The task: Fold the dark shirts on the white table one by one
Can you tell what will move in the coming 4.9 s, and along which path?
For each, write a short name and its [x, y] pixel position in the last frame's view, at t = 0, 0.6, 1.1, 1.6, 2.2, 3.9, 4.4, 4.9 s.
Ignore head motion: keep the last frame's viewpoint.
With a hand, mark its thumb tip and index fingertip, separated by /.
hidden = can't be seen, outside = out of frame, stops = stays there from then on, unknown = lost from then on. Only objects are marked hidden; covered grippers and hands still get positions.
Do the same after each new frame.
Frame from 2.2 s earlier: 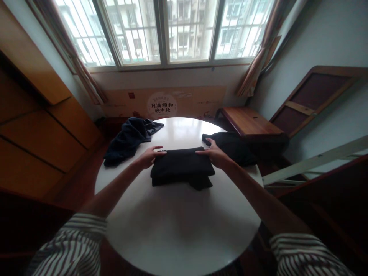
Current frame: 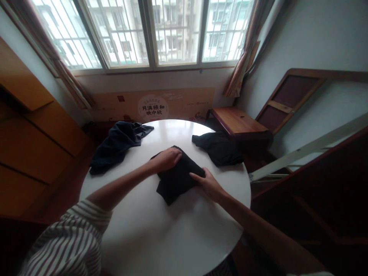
black folded shirt: [178, 176] [174, 168] [165, 182] [163, 175] [165, 176] [216, 149] [220, 147] [220, 147]
navy button-up shirt: [115, 146] [115, 146] [115, 146] [115, 146] [115, 146] [115, 146] [120, 150] [127, 154]
left hand: [181, 163]/[183, 157] [168, 187]/[175, 177] [157, 154]/[157, 155] [164, 154]/[166, 149] [169, 157]/[163, 155] [231, 182]/[234, 171] unknown
right hand: [191, 172]/[196, 166] [188, 175]/[183, 166] [172, 161]/[176, 156] [168, 210]/[162, 185] [174, 166]/[179, 159] [200, 130]/[199, 128] [178, 162]/[180, 166] [185, 149]/[175, 151]

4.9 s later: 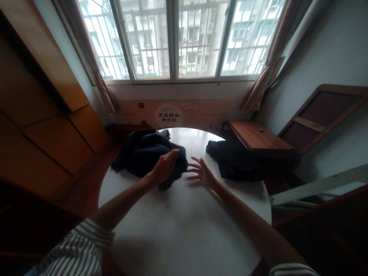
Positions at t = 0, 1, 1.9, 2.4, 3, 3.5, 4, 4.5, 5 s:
navy button-up shirt: [148, 156] [190, 187] [186, 178] [179, 177] [171, 173] [170, 178] [174, 174] [173, 171] [163, 180]
left hand: [178, 155]/[181, 154] [179, 167]/[186, 164] [167, 154]/[169, 154] [160, 147]/[164, 149] [148, 143]/[151, 146] [159, 159]/[157, 159] [169, 163]/[171, 162] [146, 193]/[154, 183] [143, 144]/[144, 146]
right hand: [200, 158]/[189, 159] [194, 179]/[190, 168] [197, 164]/[194, 169] [199, 167]/[199, 164] [212, 161]/[211, 161] [201, 165]/[198, 162] [200, 170]/[191, 160] [191, 171]/[185, 171] [198, 135]/[198, 137]

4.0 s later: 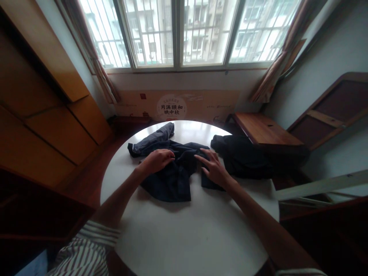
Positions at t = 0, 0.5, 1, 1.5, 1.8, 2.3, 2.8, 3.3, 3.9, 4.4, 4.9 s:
navy button-up shirt: [177, 171] [176, 167] [166, 176] [167, 180] [166, 180] [178, 173] [175, 174] [174, 166] [170, 167] [188, 198] [200, 189]
left hand: [172, 158]/[173, 157] [147, 188]/[156, 178] [143, 138]/[145, 140] [150, 166]/[146, 157] [150, 164]/[151, 159] [153, 151]/[152, 153] [158, 187]/[164, 174] [150, 158]/[152, 154] [154, 166]/[156, 168] [163, 167]/[173, 165] [165, 176]/[153, 181]
right hand: [204, 166]/[195, 156] [195, 167]/[188, 167] [204, 130]/[204, 132] [203, 170]/[199, 165] [205, 185]/[195, 177] [203, 153]/[204, 148] [208, 189]/[204, 187] unknown

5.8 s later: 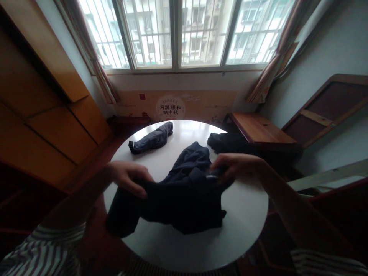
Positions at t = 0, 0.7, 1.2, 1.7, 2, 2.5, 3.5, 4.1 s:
navy button-up shirt: [184, 193] [191, 153] [182, 178] [175, 188] [177, 180] [186, 154] [185, 150] [180, 160]
left hand: [147, 195]/[145, 198] [172, 159]/[166, 161] [172, 214]/[163, 216] [154, 174]/[150, 166] [148, 154]/[149, 154] [169, 143]/[168, 144] [175, 156]/[168, 144] [170, 158]/[166, 144]
right hand: [217, 184]/[220, 180] [191, 179]/[195, 174] [197, 191]/[201, 199] [208, 178]/[211, 173] [216, 155]/[216, 155] [211, 146]/[212, 150] [190, 167]/[189, 164] [196, 173]/[197, 159]

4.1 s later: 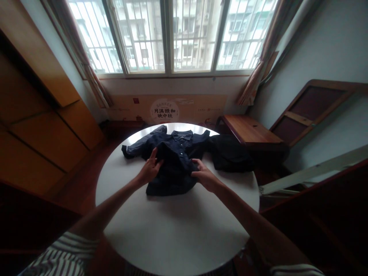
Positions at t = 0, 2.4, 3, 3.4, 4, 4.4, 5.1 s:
navy button-up shirt: [174, 162] [173, 188] [174, 189] [173, 186] [171, 187] [174, 188] [178, 189]
right hand: [190, 174]/[191, 160] [171, 200]/[169, 176] [163, 177]/[163, 164] [183, 203]/[184, 195] [206, 253]/[199, 228] [200, 249]/[198, 246] [187, 148]/[185, 142]

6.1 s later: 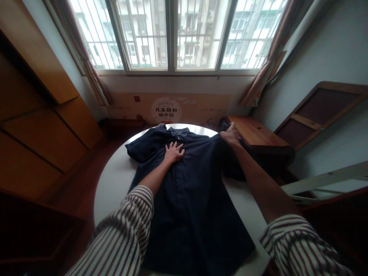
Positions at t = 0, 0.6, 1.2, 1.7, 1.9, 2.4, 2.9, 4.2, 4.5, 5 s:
navy button-up shirt: [184, 196] [184, 193] [184, 188] [183, 192] [183, 192] [181, 193] [182, 199] [181, 195] stops
left hand: [184, 150]/[182, 144] [184, 151]/[183, 145] [185, 150]/[182, 142] [181, 147]/[181, 143] [179, 161]/[182, 157] [121, 249]/[136, 232] [107, 254]/[121, 249] [130, 139]/[128, 139] [132, 138]/[131, 138] [157, 143]/[157, 143]
right hand: [221, 133]/[228, 125] [203, 136]/[204, 133] [202, 132]/[204, 128] [198, 214]/[190, 195] [218, 260]/[203, 216] [245, 238]/[223, 228] [259, 248]/[240, 245] outside/[128, 236] outside/[127, 237] unknown

